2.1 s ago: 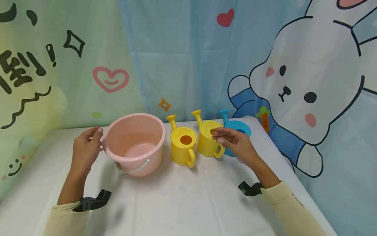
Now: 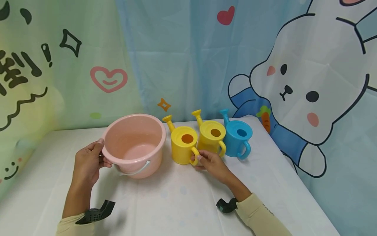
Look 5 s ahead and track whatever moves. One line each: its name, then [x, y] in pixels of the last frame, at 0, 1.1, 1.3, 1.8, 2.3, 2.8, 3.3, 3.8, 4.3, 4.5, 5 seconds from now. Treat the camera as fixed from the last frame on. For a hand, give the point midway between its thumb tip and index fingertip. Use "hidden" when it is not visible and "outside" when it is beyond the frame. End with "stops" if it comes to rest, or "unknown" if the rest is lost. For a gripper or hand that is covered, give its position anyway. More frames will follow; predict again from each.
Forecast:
yellow toy watering can: [184, 145] [184, 145] [184, 145] [184, 144] [185, 144] [187, 143] [191, 139] [195, 138] stops
right hand: [199, 154] [199, 154] [199, 154] [198, 154] [200, 153] [203, 152] [209, 147] [215, 144] [218, 142] [219, 140] [221, 137]

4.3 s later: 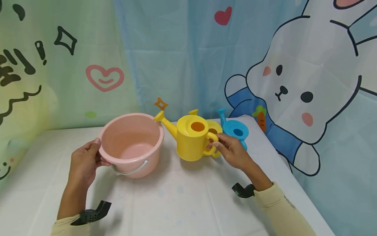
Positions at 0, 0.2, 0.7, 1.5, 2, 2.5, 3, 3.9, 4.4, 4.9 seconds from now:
yellow toy watering can: [192, 138] [193, 137] [194, 137] [194, 132] [195, 131] [195, 128] [196, 120] [197, 117] [194, 115] [191, 117]
right hand: [215, 141] [216, 140] [218, 136] [218, 128] [218, 125] [218, 121] [219, 112] [215, 106] [212, 103] [208, 106]

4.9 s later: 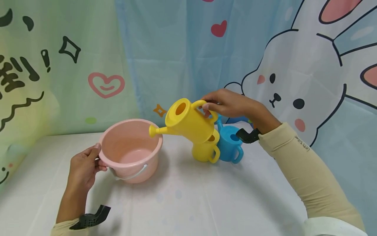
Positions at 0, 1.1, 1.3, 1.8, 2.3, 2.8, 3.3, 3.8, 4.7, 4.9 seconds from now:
yellow toy watering can: [190, 121] [186, 121] [186, 120] [185, 119] [185, 118] stops
right hand: [205, 111] [198, 109] [197, 108] [195, 107] [193, 105] [193, 104] [191, 104] stops

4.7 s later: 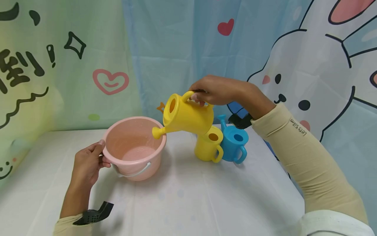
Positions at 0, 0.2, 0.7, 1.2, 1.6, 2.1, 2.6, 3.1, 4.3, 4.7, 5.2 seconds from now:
yellow toy watering can: [188, 115] [188, 115] [188, 116] [187, 115] [186, 114] [183, 109] [181, 107] [180, 108] [183, 112] [183, 113] [182, 110]
right hand: [196, 103] [195, 102] [195, 102] [193, 103] [192, 101] [188, 96] [186, 92] [183, 94] [184, 99] [186, 99] [188, 98]

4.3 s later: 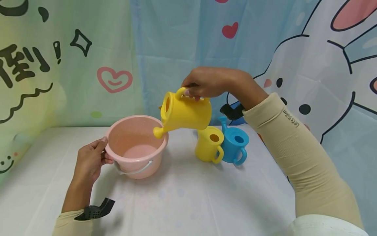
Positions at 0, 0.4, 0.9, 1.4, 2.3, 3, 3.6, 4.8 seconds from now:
yellow toy watering can: [187, 112] [187, 112] [185, 110] [187, 111] [186, 109] [193, 116] [190, 117] [187, 131]
right hand: [188, 99] [190, 99] [192, 98] [199, 99] [209, 103] [217, 114] [211, 121] [201, 138]

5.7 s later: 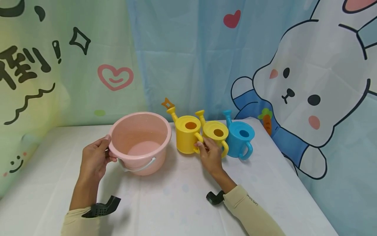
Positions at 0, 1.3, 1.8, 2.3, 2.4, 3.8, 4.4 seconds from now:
right hand: [202, 139] [200, 148] [200, 149] [202, 152] [203, 152] [233, 147] [229, 147]

